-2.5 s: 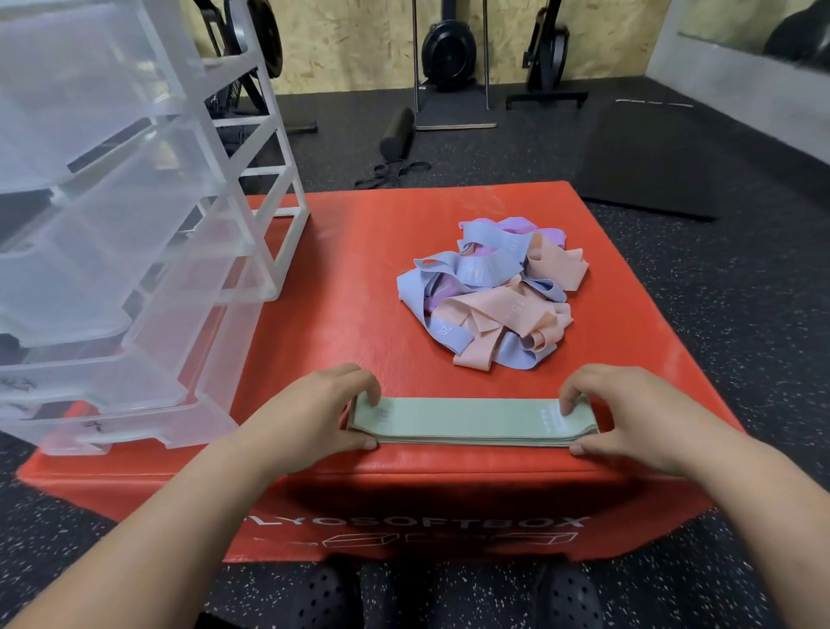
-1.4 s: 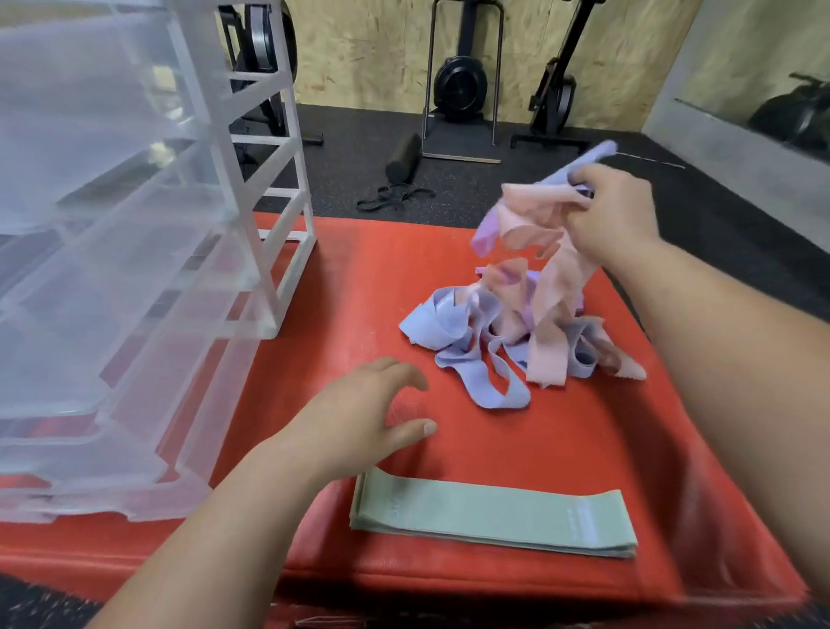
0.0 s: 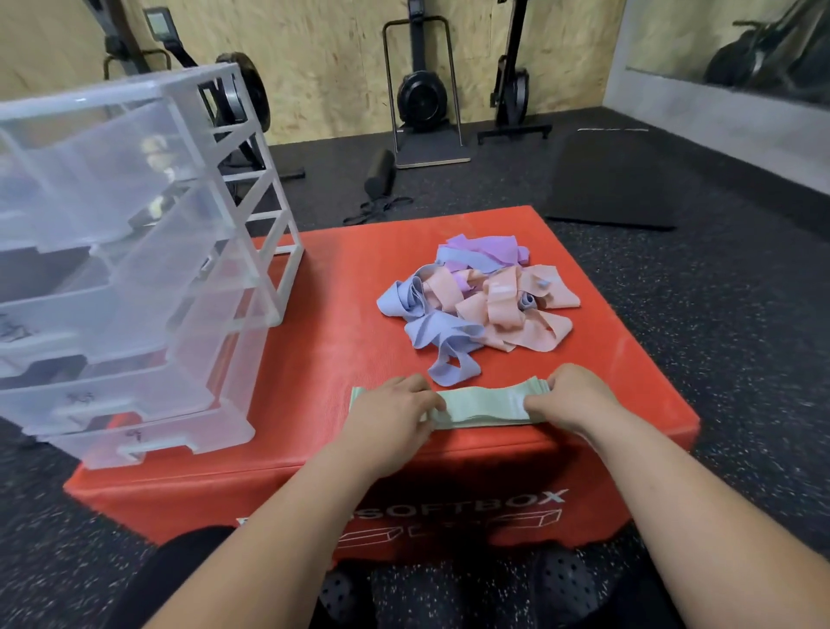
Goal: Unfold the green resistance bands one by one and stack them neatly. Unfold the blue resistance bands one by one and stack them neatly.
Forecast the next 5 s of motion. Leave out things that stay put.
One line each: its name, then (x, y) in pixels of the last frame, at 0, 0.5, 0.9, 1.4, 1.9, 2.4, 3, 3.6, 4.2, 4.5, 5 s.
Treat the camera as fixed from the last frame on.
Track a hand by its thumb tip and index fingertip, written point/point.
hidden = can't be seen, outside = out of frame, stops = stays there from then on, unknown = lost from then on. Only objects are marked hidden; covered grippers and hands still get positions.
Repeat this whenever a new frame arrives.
stack of green resistance bands: (460, 406) (443, 400) (387, 394) (384, 399) (382, 406) (381, 409) (349, 352) (306, 310) stops
left hand: (436, 414)/(445, 404) (419, 370)/(431, 364) (393, 364)/(387, 371) (350, 380)/(345, 380) (335, 402)/(330, 400) (326, 409)/(352, 385) (330, 370)/(319, 357) (293, 316)/(277, 300) (298, 320)/(292, 313) stops
right hand: (531, 408)/(556, 409) (459, 361)/(471, 340) (383, 404)/(392, 346) (411, 427)/(404, 381) (405, 427)/(401, 385) (396, 405)/(425, 404) (358, 335)/(345, 311) (310, 297)/(318, 287) (309, 301)/(315, 287) (309, 297)/(315, 283) (332, 305)/(327, 289)

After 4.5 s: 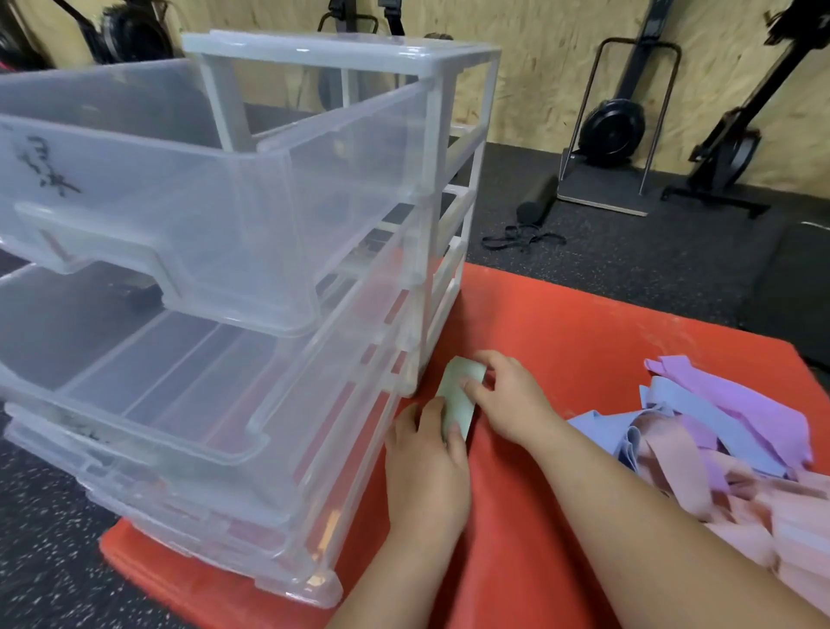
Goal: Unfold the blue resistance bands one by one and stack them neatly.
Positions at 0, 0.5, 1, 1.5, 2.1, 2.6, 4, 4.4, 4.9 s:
blue resistance band: hidden hidden (672, 595) (786, 536) outside outside outside outside outside
left hand: (448, 423)/(441, 401) (452, 426)/(444, 409) (579, 509)/(576, 468) (670, 561)/(656, 508) (805, 605)/(799, 523) outside (543, 622)/(566, 580) outside/(537, 600) (528, 625)/(541, 593)
right hand: (463, 381)/(473, 358) (500, 423)/(496, 389) (682, 602)/(681, 562) outside outside outside outside outside outside

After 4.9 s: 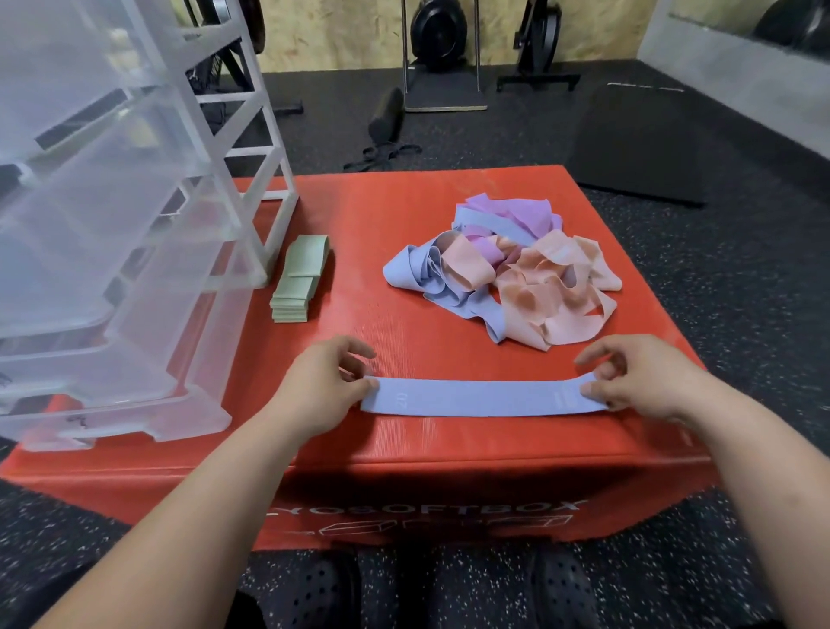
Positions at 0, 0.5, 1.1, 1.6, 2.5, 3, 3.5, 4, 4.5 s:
blue resistance band: (473, 303) (473, 303) (492, 281) (463, 320) (474, 319) (464, 274) (458, 270) (490, 333) (497, 359)
left hand: (372, 383)/(374, 360) (398, 354)/(395, 330) (412, 339)/(412, 317) (434, 340)/(433, 314) (441, 308)/(443, 304) (448, 276)/(451, 260) (414, 301)/(417, 309) (419, 356)/(412, 354) (378, 351)/(375, 337)
right hand: (590, 398)/(584, 374) (518, 327)/(515, 304) (522, 269)/(521, 266) (482, 374)/(486, 347) (480, 343)/(482, 301) (470, 242)/(467, 227) (516, 236)/(521, 231) (597, 289)/(597, 281) (612, 360)/(618, 355)

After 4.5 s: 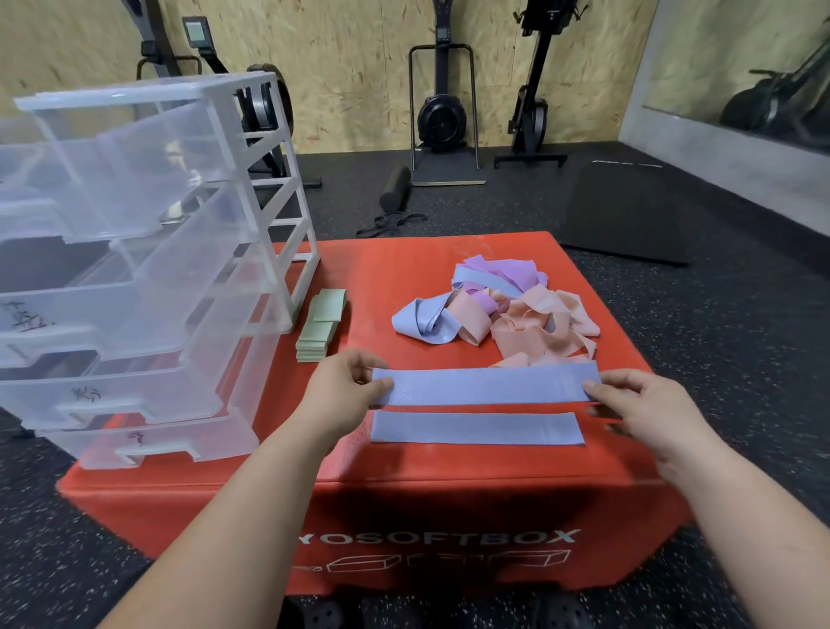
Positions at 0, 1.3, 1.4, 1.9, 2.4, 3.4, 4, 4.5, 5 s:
blue resistance band: (485, 385) (475, 426) (475, 428) (476, 427) (470, 434) stops
blue resistance band: (424, 319) (424, 319) (424, 319) (424, 319) (424, 319) (436, 330) (426, 325) (422, 316) (467, 399)
left hand: (387, 381)/(384, 369) (388, 443)/(392, 414) (387, 443)/(391, 417) (402, 418)/(397, 387) (404, 365)/(401, 342) (417, 320)/(419, 294) (398, 302)/(402, 301) (346, 294)/(352, 296) (357, 376)/(360, 383)
right hand: (583, 388)/(588, 384) (571, 449)/(561, 420) (572, 448)/(563, 424) (546, 415)/(543, 388) (451, 327)/(457, 310) (446, 318)/(447, 303) (436, 339)/(434, 332) (467, 318)/(465, 317) (537, 394)/(530, 393)

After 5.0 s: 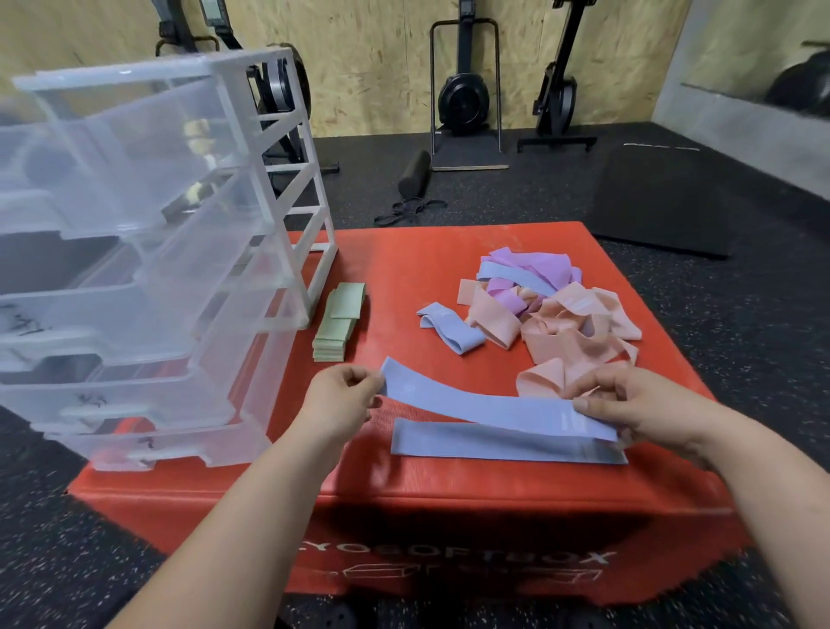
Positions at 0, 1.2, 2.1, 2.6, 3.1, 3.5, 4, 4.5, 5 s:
blue resistance band: (495, 409) (505, 437) stops
blue resistance band: (451, 327) (451, 327) (441, 317) (434, 317) (448, 335) (465, 352) (475, 336) (467, 336) (458, 351)
left hand: (377, 381)/(380, 388) (408, 457)/(409, 426) (427, 385)/(422, 372) (420, 366)/(418, 346) (443, 354)/(438, 327) (452, 363)/(449, 359) (438, 351)/(435, 345) (428, 341)/(425, 316) (442, 339)/(450, 311)
right hand: (575, 407)/(568, 406) (617, 475)/(601, 434) (461, 349)/(461, 325) (457, 328)/(459, 326) (455, 339)/(460, 330) (477, 344)/(474, 334) (502, 324)/(508, 320) (506, 325)/(514, 322) (451, 353)/(440, 320)

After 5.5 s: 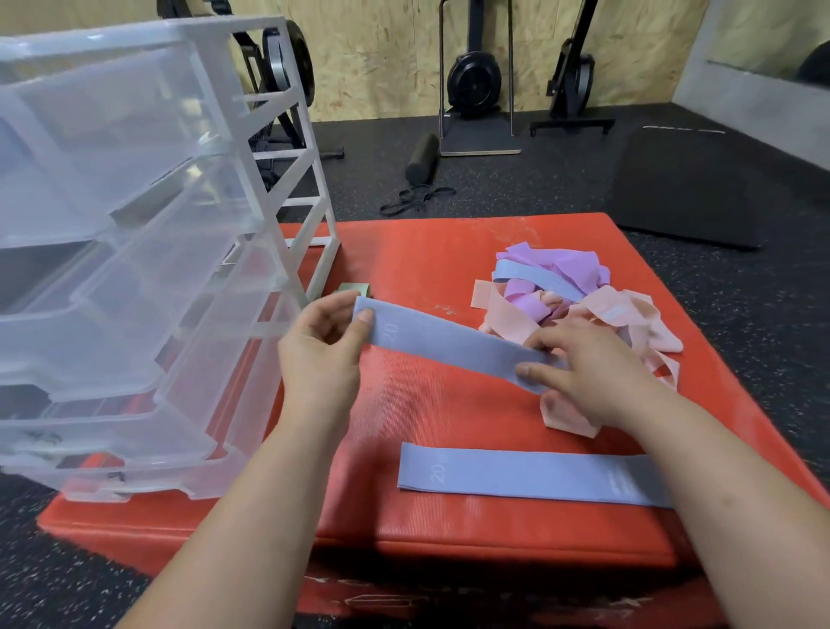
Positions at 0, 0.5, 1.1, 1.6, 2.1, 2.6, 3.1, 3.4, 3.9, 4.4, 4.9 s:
blue resistance band: (454, 344) (524, 414) (533, 476) (530, 475) (537, 476) (525, 473) stops
blue resistance band: (537, 278) (537, 278) (537, 278) (537, 278) (537, 278) (537, 278) (531, 273) (542, 270) (542, 329) (513, 364) (478, 363)
left hand: (365, 315)/(358, 300) (392, 383)/(385, 375) (407, 445)/(417, 435) (436, 484)/(435, 436) (437, 496)/(437, 450) (490, 402)/(481, 374) (488, 386)/(483, 365) (485, 390)/(480, 369) (495, 373)/(492, 371) (462, 408)/(481, 381) (436, 343)/(441, 324)
right hand: (519, 370)/(530, 367) (623, 430)/(619, 406) (652, 464)/(652, 438) (641, 505)/(632, 455) (647, 514)/(633, 463) (566, 324)/(559, 310) (558, 297)/(551, 279) (578, 278)/(571, 266) (546, 358)/(548, 338) (519, 406)/(527, 394) (508, 388)/(515, 381)

